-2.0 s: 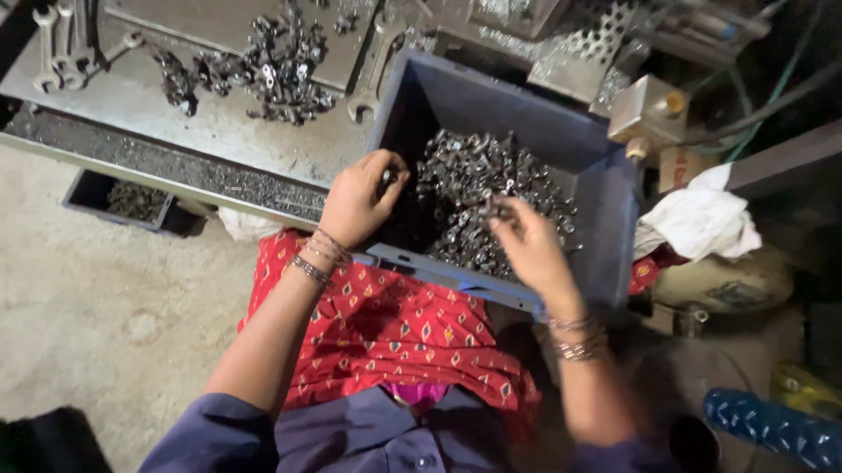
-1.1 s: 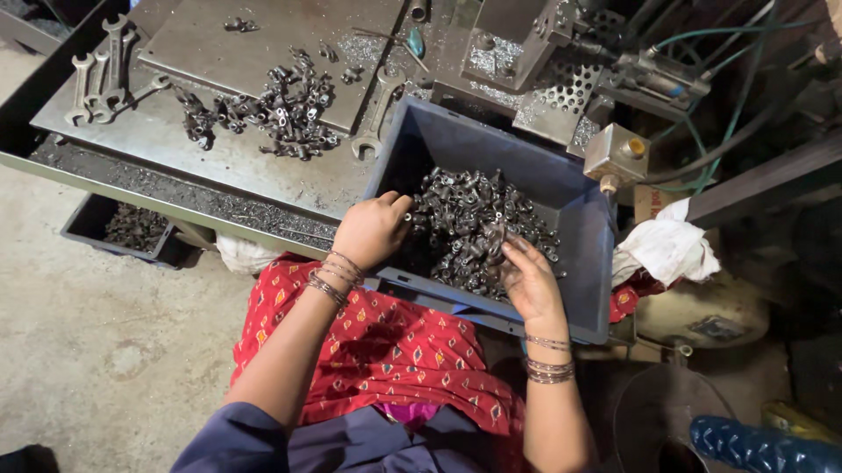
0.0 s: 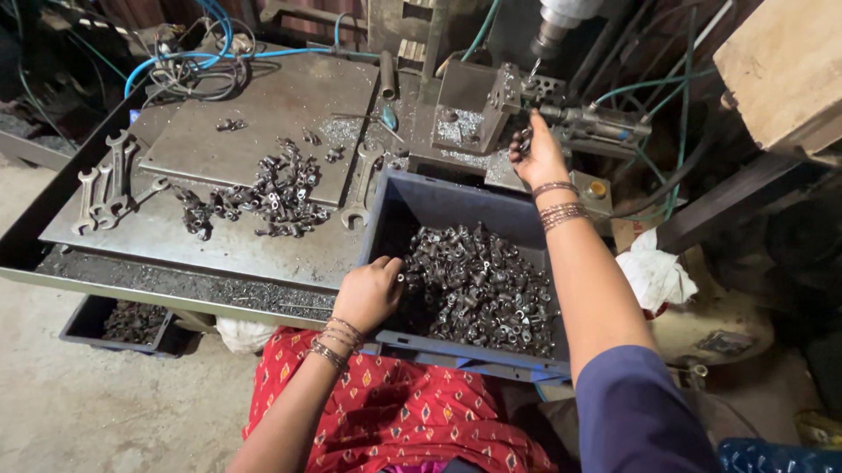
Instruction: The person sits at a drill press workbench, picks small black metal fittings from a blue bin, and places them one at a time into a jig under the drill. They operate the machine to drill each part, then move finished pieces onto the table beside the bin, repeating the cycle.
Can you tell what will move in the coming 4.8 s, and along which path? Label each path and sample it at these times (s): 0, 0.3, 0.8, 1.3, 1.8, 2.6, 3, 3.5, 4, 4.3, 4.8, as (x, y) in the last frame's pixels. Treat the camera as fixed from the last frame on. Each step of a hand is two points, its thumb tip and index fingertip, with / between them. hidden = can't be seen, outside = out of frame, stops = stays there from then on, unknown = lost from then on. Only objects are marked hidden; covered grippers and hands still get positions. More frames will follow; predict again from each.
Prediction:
small black metal fitting: (522, 139) (532, 122) (541, 134) (531, 108) stops
small black metal fitting: hidden hidden hidden hidden hidden hidden hidden (459, 287) (473, 275) (469, 284) (462, 283)
handful of black metal fittings: (399, 277) (399, 276) (398, 277) (398, 276) (398, 275) (399, 272) (432, 269) (435, 280) (429, 296) stops
left hand: (400, 281)/(395, 274) (400, 283)/(395, 273) (401, 284)/(394, 273) (402, 282)/(395, 272) (400, 280)/(394, 270) (400, 281)/(400, 264) (415, 252)/(429, 240) (431, 259)/(440, 247) (426, 306)/(428, 288) stops
right hand: (533, 102)/(523, 119) (544, 96)/(537, 112) (540, 134)/(540, 119) (538, 92)/(532, 94) (537, 141)/(545, 118) (582, 219)/(581, 187) (453, 280)/(445, 270) (465, 280)/(460, 272) (469, 283)/(469, 273) stops

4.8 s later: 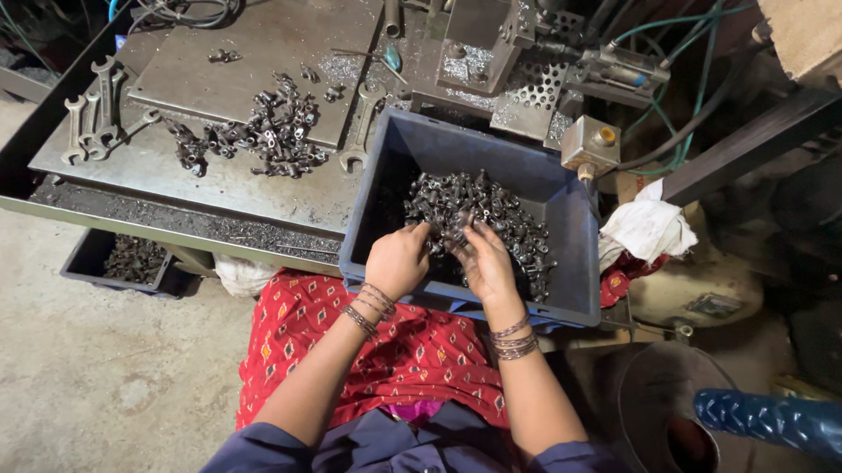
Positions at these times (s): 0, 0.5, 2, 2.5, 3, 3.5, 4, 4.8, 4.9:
small black metal fitting: (460, 229) (457, 226) (443, 230) (473, 209) (531, 72) (543, 59) (556, 46) (546, 51) (546, 51)
right hand: (469, 230)/(466, 217) (462, 230)/(456, 216) (453, 234)/(447, 224) (483, 187)/(478, 193) (543, 30)/(532, 48) (548, 80)/(542, 99) (547, 35)/(560, 34) (586, 168)/(601, 138) (585, 167)/(600, 137)

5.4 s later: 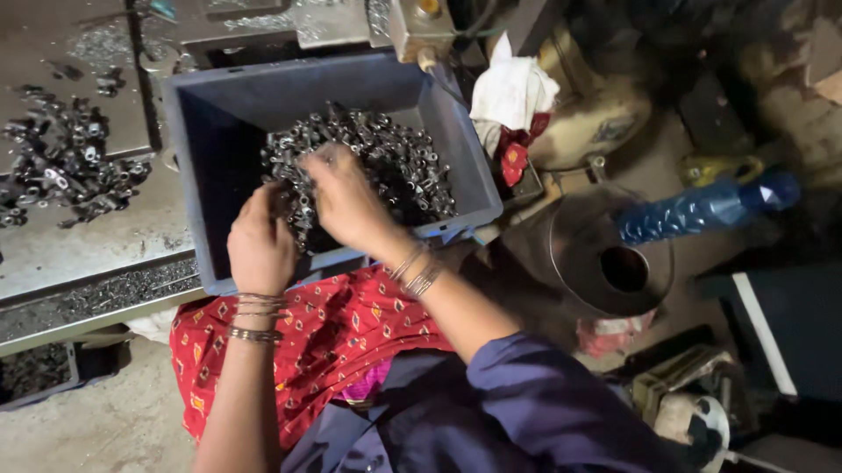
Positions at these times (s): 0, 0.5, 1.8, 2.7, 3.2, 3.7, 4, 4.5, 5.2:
small black metal fitting: hidden hidden hidden hidden hidden hidden hidden (288, 196) outside
left hand: (278, 210)/(277, 184) (280, 199)/(270, 165) (294, 201)/(284, 195) (294, 199)/(284, 189) (297, 199)/(286, 189) (296, 199)/(287, 188) (296, 201)/(289, 191) (288, 195)/(269, 176) (294, 195)/(287, 190)
right hand: (326, 186)/(302, 157) (287, 243)/(292, 222) (306, 219)/(301, 191) (309, 216)/(302, 190) (310, 214)/(302, 188) (310, 216)/(303, 188) (311, 216)/(303, 189) (311, 199)/(305, 189) outside

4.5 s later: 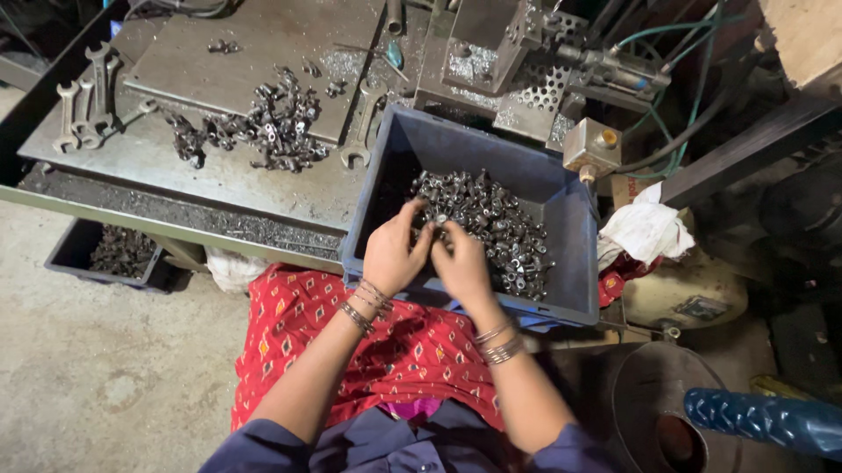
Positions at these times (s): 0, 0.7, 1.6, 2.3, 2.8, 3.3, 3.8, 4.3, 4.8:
small black metal fitting: (441, 227) (544, 76) (555, 50) stops
handful of black metal fittings: hidden hidden hidden hidden hidden (298, 150) (309, 158) (301, 155) (323, 125)
left hand: (429, 226)/(422, 206) (429, 228)/(426, 222) (430, 232)/(424, 229) (432, 232)/(426, 230) (429, 220)/(427, 204) (318, 172)/(306, 157) (318, 176)/(314, 154) (280, 131)/(282, 136) (304, 104)/(320, 118)
right hand: (435, 237)/(433, 228) (561, 35)/(549, 49) (557, 35)/(550, 41) (599, 164)/(605, 139) (524, 232)/(520, 206) (510, 248)/(507, 234) (509, 248)/(507, 237) (505, 246)/(506, 238) (501, 246)/(503, 239)

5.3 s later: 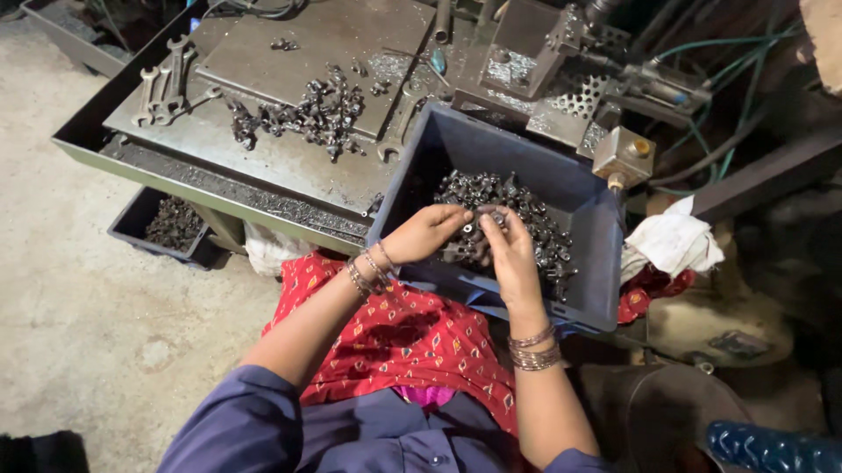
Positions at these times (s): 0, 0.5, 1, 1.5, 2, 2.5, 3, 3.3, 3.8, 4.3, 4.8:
small black metal fitting: (493, 219) (517, 231) (505, 242) (501, 238) (514, 225) (571, 80) (592, 74) (605, 70) (597, 61) stops
handful of black metal fittings: (466, 223) (450, 207) (454, 230) (456, 227) (450, 220) (454, 224) (456, 226) (455, 226) (456, 228) (455, 225) (448, 218)
left hand: (464, 216)/(469, 218) (471, 214)/(462, 203) (454, 243)/(457, 221) (454, 246)/(462, 215) (443, 234)/(458, 205) (451, 246)/(461, 210) (452, 248)/(461, 213) (452, 246)/(460, 213) (450, 246)/(460, 212) (451, 244)/(457, 210) (451, 241)/(449, 199)
right hand: (489, 220)/(483, 210) (511, 236)/(515, 221) (518, 235)/(501, 235) (518, 237)/(501, 234) (530, 205)/(517, 210) (595, 44)/(580, 62) (569, 97)/(568, 114) (597, 70)/(603, 58) (604, 45)/(605, 46) (614, 97)/(617, 86) (647, 166)/(641, 153)

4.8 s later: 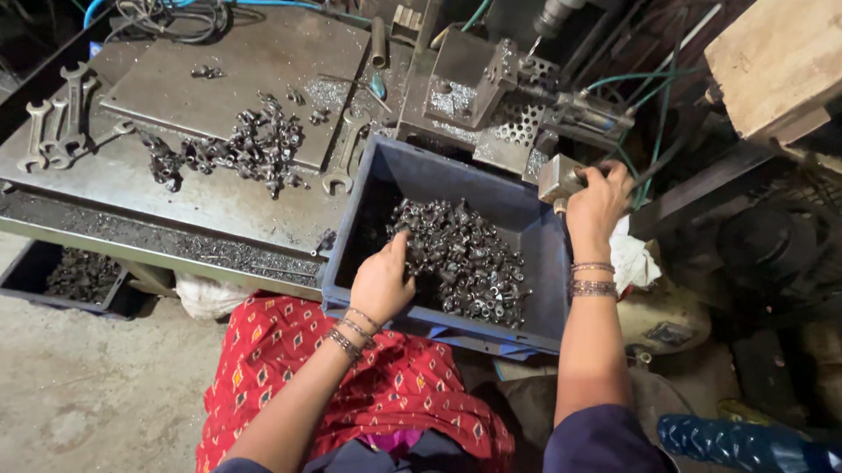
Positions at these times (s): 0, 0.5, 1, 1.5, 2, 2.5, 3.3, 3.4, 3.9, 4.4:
left hand: (408, 274)/(403, 232) (409, 277)/(412, 222) (422, 269)/(416, 240) (421, 271)/(413, 246) (419, 273)/(418, 249) (413, 266)/(413, 247) (411, 271)/(410, 257) (411, 271)/(410, 260) (414, 271)/(411, 260) (416, 263)/(414, 251)
right hand: (585, 187)/(579, 176) (428, 249)/(425, 234) (434, 251)/(430, 252) (428, 255)/(426, 250) (436, 253)/(431, 247) (424, 258)/(422, 251) (443, 251)/(439, 246) (442, 252)/(438, 245) stops

